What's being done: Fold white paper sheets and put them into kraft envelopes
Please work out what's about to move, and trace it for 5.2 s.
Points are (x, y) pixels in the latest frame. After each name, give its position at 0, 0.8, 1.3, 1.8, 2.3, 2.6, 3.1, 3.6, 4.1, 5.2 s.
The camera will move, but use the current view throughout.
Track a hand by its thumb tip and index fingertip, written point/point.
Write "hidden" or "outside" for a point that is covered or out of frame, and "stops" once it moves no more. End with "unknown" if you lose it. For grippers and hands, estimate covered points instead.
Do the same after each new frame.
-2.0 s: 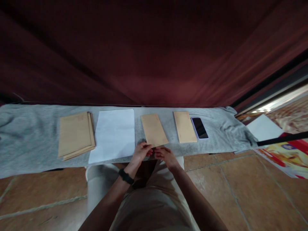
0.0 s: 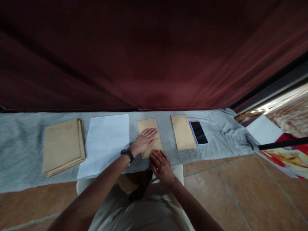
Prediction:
left hand: (155, 141)/(158, 133) (155, 148)/(159, 140) (155, 132)/(157, 125) (155, 129)/(156, 122) (155, 138)/(155, 130) (153, 156)/(156, 146) (154, 171)/(154, 158) (151, 172)/(150, 158) (151, 172)/(149, 158) (155, 172)/(153, 157)
right hand: (153, 165)/(149, 155) (156, 164)/(152, 164) (156, 164)/(152, 163) (156, 164)/(152, 163) (156, 163)/(152, 163) (155, 163)/(152, 163) (156, 164)/(152, 157) (161, 162)/(159, 152) (153, 158)/(153, 148) (163, 163)/(161, 153)

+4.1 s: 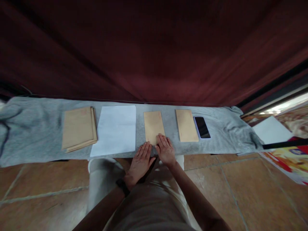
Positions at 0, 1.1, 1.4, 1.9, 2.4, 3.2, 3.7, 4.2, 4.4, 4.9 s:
kraft envelope: (154, 128) (154, 128) (154, 128) (154, 125) (148, 117) (154, 124) stops
left hand: (154, 158)/(152, 146) (158, 159)/(156, 145) (155, 158)/(154, 146) (155, 146)/(156, 142) (148, 131)/(146, 129) (156, 137)/(155, 138) (150, 142)/(152, 143) (149, 150)/(153, 139) stops
right hand: (156, 146)/(156, 137) (165, 151)/(164, 142) (166, 150)/(165, 142) (168, 142)/(165, 140) (165, 139)/(164, 137) (162, 148)/(160, 138) (158, 149)/(157, 140) (153, 149)/(152, 139) stops

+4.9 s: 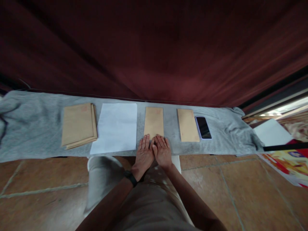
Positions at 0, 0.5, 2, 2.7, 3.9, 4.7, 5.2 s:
left hand: (151, 149)/(154, 139) (152, 148)/(150, 138) (153, 149)/(156, 138) (151, 148)/(149, 138) (150, 135)/(147, 130) (156, 142)/(153, 140) (155, 142)/(151, 140)
right hand: (154, 146)/(154, 138) (159, 146)/(159, 138) (155, 146)/(155, 138) (158, 147)/(158, 138) (155, 147)/(154, 138) (158, 141)/(158, 142) (161, 141)/(163, 143)

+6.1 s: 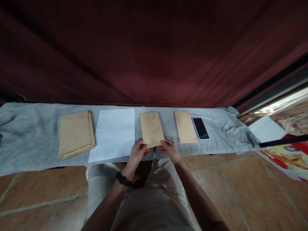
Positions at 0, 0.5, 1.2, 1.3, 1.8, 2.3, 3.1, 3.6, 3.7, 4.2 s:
kraft envelope: (152, 129) (156, 134) (156, 128) (155, 125) stops
left hand: (150, 145)/(147, 145) (153, 151)/(149, 149) (153, 140)/(148, 140) (152, 137)/(148, 137) (152, 135)/(149, 134) (149, 137)/(148, 135) (161, 122)/(162, 117) (160, 129)/(159, 122) (159, 134)/(158, 125) (158, 149)/(156, 137)
right hand: (159, 141)/(160, 144) (166, 150)/(165, 149) (163, 146)/(160, 138) (164, 142)/(161, 134) (156, 132)/(153, 125) (153, 133)/(154, 124) (154, 133)/(154, 127) (157, 134)/(156, 127) (158, 135)/(155, 126) (157, 141)/(155, 134)

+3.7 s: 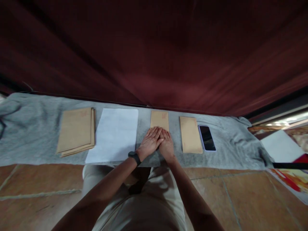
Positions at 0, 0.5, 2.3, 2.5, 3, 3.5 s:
kraft envelope: (159, 127) (159, 128) (162, 128) (165, 126) (166, 135) (178, 131)
left hand: (162, 140)/(161, 130) (159, 156)/(158, 143) (160, 147)/(159, 146) (164, 149)/(162, 143) (163, 150)/(160, 145) (172, 149)/(168, 141)
right hand: (160, 140)/(159, 131) (159, 148)/(157, 139) (165, 150)/(164, 141) (168, 147)/(165, 141) (172, 149)/(172, 150) (188, 150)/(185, 155)

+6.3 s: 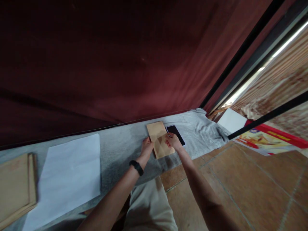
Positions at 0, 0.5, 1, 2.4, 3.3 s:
right hand: (164, 137)/(165, 138) (164, 137)/(165, 139) (165, 139)/(166, 135) (142, 170)/(137, 162) (142, 170)/(137, 162)

